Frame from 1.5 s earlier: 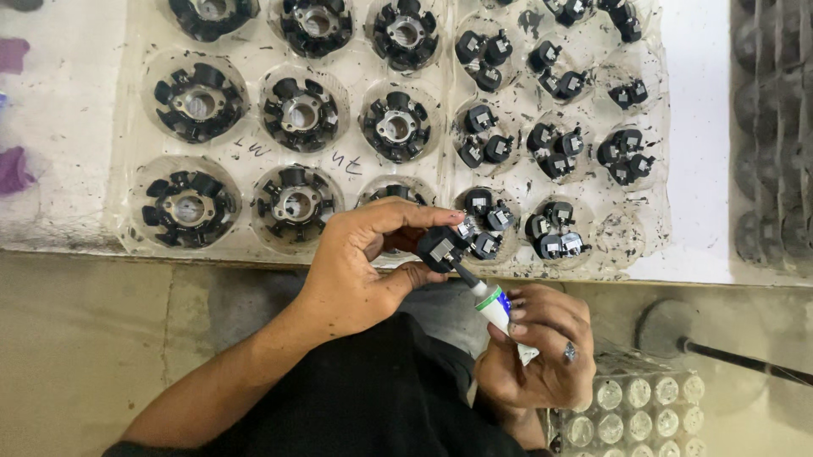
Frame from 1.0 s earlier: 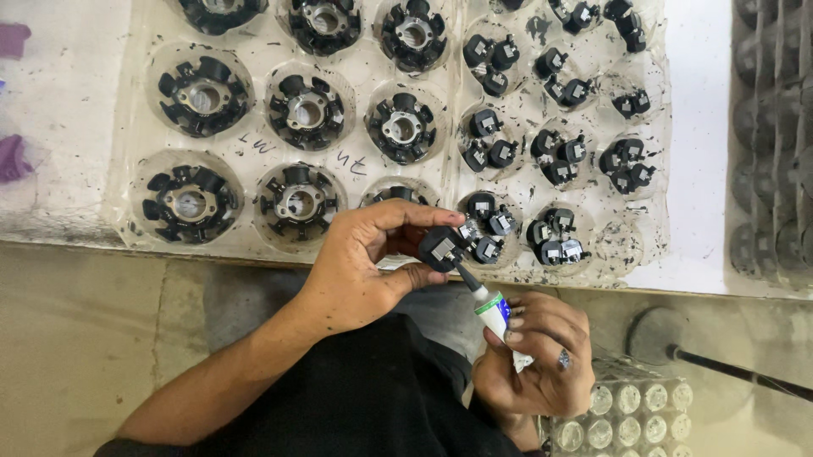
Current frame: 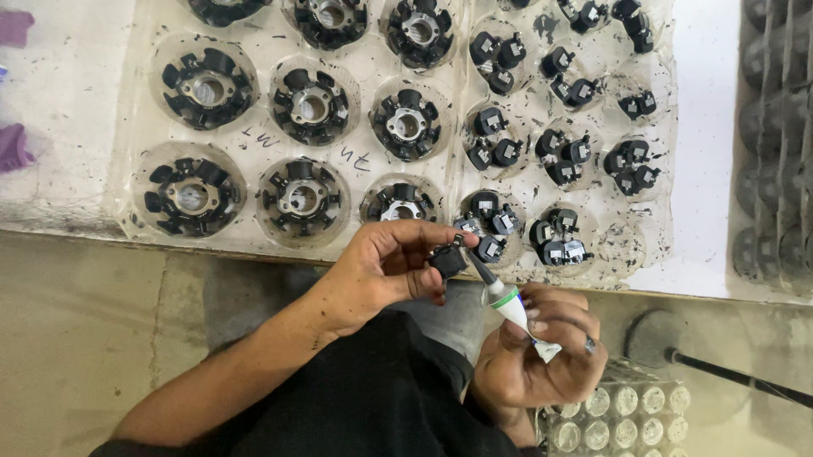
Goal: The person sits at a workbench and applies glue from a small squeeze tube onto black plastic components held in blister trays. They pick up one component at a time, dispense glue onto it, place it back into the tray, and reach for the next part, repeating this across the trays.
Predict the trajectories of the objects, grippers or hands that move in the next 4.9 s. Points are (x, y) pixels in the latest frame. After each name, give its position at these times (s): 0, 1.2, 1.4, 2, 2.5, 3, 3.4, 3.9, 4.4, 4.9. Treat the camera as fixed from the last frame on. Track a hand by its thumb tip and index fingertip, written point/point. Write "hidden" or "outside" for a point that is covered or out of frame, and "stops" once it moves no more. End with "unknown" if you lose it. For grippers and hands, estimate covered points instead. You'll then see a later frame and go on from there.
white glue tube with green band and dark nozzle: (509, 307) (584, 304) (616, 318) (564, 325) (567, 322) (570, 327) (587, 327) (576, 316) (545, 314) (535, 321)
small black plastic component: (447, 260) (479, 203) (536, 146) (614, 73) hidden hidden hidden (633, 70) stops
small black plastic component: (629, 105) (629, 105) (629, 105) (629, 105) (629, 105) (591, 147) (557, 184) (509, 236) (483, 261) (486, 270)
left hand: (439, 277)/(459, 236) (478, 229)/(483, 190) (541, 175)/(546, 137) (607, 58)/(611, 59) (593, 72)/(602, 67) (602, 114)/(605, 85) (649, 128)/(704, 56) (520, 269)/(541, 220) (477, 265)/(496, 240) (480, 271)/(506, 257)
right hand: (510, 313)/(538, 326) (590, 312)/(611, 327) (621, 324)/(633, 338) (568, 333)/(580, 343) (570, 329)/(582, 338) (573, 333)/(585, 345) (577, 329)/(596, 344) (569, 320)/(590, 334) (547, 310)/(567, 328) (533, 317)/(550, 335)

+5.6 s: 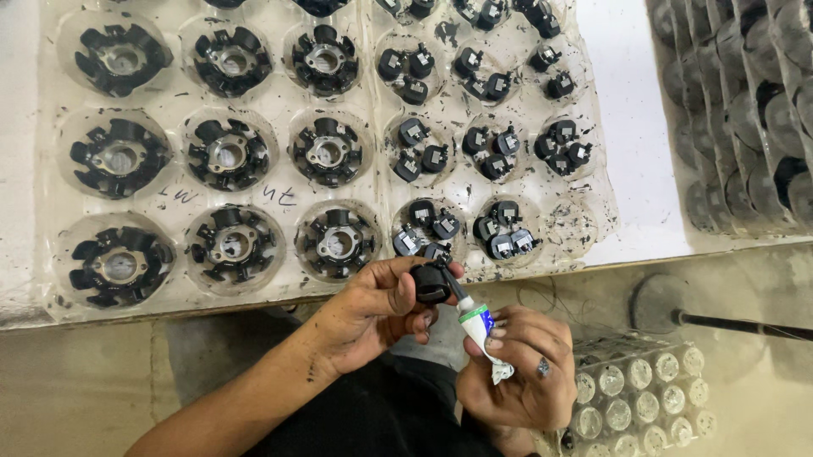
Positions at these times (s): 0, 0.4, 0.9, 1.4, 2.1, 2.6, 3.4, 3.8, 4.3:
white glue tube with green band and dark nozzle: (478, 325) (505, 319) (469, 321) (460, 321) (463, 325) (501, 335) (549, 339) (536, 327) (532, 312)
small black plastic component: (431, 282) (410, 259) (398, 258) (403, 262) (409, 264) (418, 256) hidden hidden hidden
left hand: (408, 277)/(452, 272) (418, 281)/(420, 237) (405, 276)/(410, 228) (406, 285)/(414, 234) (413, 290)/(422, 240) (428, 279)/(429, 229) (533, 90)/(515, 65) (524, 96)/(493, 62) (535, 93)/(548, 75)
right hand: (475, 323)/(494, 338) (496, 319)/(526, 326) (466, 321)/(491, 333) (458, 318)/(475, 334) (460, 320)/(477, 339) (501, 334)/(525, 346) (555, 344)/(567, 355) (538, 330)/(555, 340) (518, 316)/(542, 326)

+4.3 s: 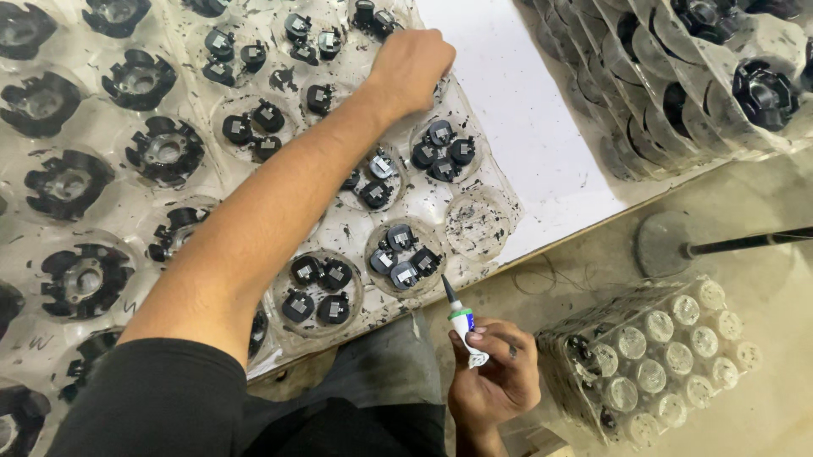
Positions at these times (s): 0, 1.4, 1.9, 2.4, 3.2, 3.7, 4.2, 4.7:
white glue tube with green band and dark nozzle: (464, 326) (392, 332) (340, 372) (341, 370) (339, 356) (332, 368) (341, 369) (399, 358)
small black plastic component: hidden (274, 289) (267, 320) (272, 326) (290, 326) (300, 344) (302, 345) (304, 290)
left hand: (424, 94)/(429, 73) (306, 311)/(279, 262) (291, 345)/(261, 289) (293, 354)/(272, 294) (304, 347)/(295, 298) (301, 363)/(308, 319) (298, 362)/(322, 323) (319, 312)/(310, 265)
right hand: (453, 334)/(476, 338) (386, 339)/(417, 341) (337, 365)/(363, 377) (353, 359)/(353, 379) (339, 355)/(367, 359) (330, 365)/(365, 372) (339, 366)/(371, 372) (388, 360)/(427, 361)

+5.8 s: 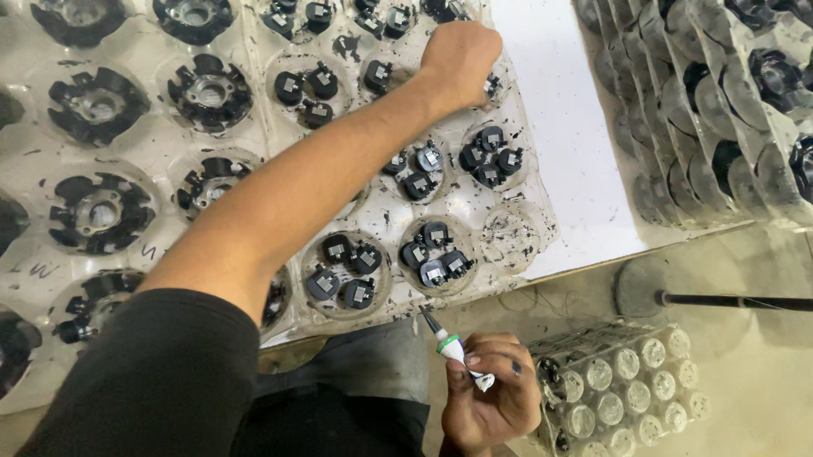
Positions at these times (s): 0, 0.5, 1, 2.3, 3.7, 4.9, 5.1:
white glue tube with green band and dark nozzle: (452, 350) (349, 361) (216, 379) (50, 361) (8, 375) (61, 374) (75, 374)
left hand: (484, 104)/(476, 67) (137, 147)/(123, 92) outside outside outside outside (17, 377)/outside
right hand: (453, 353)/(474, 357) (351, 370)/(373, 369) (222, 385)/(236, 384) (70, 355)/(72, 343) (31, 366)/(20, 352) (93, 384)/(93, 389) (112, 391)/(109, 387)

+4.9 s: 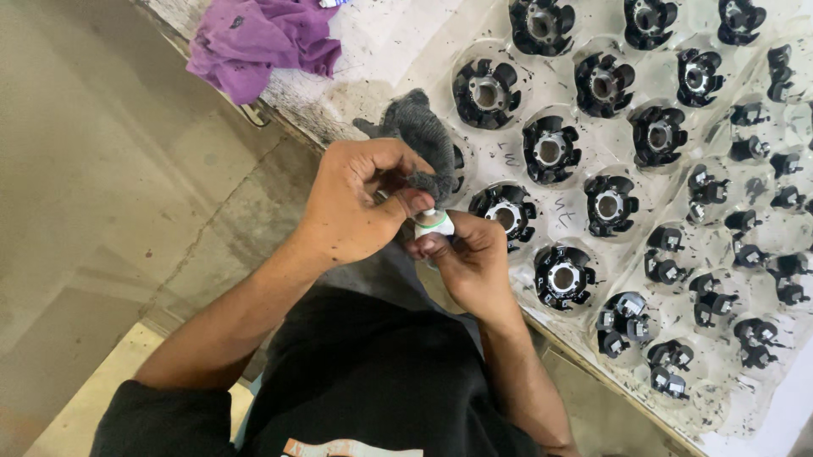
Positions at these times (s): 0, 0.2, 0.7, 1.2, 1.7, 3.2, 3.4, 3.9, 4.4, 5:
white glue tube with green band and dark nozzle: (433, 225) (435, 230) (433, 237) (437, 232) (431, 241) (433, 254) (436, 245) (439, 250) (467, 240) (476, 222)
dark grey rag: (418, 137) (421, 141) (419, 143) (422, 143) (427, 147) (436, 172) (436, 168) (431, 169) (440, 166) (437, 178)
left hand: (423, 197)/(417, 186) (427, 208)/(420, 192) (429, 203)/(426, 195) (432, 202)/(432, 193) (432, 199)/(421, 192) (433, 220)/(429, 211) (426, 208)/(426, 193) (422, 196)/(421, 192) (440, 218)/(431, 189) (440, 214)/(433, 200)
right hand: (421, 240)/(418, 242) (416, 250)/(420, 247) (425, 236)/(406, 248) (442, 226)/(414, 239) (429, 266)/(406, 265) (422, 265)/(417, 265) (426, 271)/(479, 238) (465, 271)/(450, 271) (480, 265)/(474, 215) (463, 234)/(478, 213)

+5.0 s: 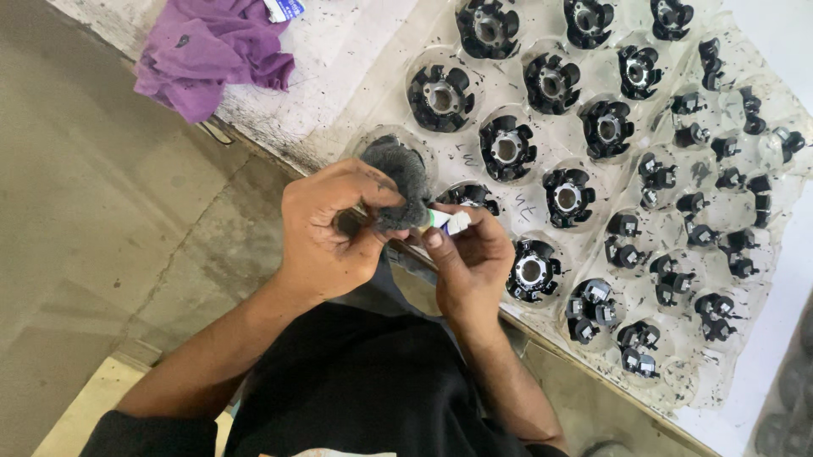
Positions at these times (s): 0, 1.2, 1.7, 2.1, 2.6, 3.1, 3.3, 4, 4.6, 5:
white glue tube with green band and dark nozzle: (440, 222) (455, 199) (523, 256) (588, 329) (643, 442) (610, 444) (601, 441) (604, 437) (641, 421) (644, 411)
small black plastic component: hidden hidden (760, 192) (760, 192) (760, 192) (773, 192) (777, 192) (795, 193) (681, 292) (612, 321)
dark grey rag: (395, 182) (283, 122) hidden hidden hidden hidden hidden hidden hidden hidden
left hand: (401, 217)/(392, 203) (239, 82)/(220, 56) unknown
right hand: (428, 235)/(441, 214) (455, 215)/(459, 185) (528, 274)/(529, 243) (592, 349)/(597, 319) outside/(652, 432) outside/(617, 440) (605, 456)/(609, 436) (604, 448)/(611, 432) (627, 420)/(653, 421) (615, 394)/(666, 414)

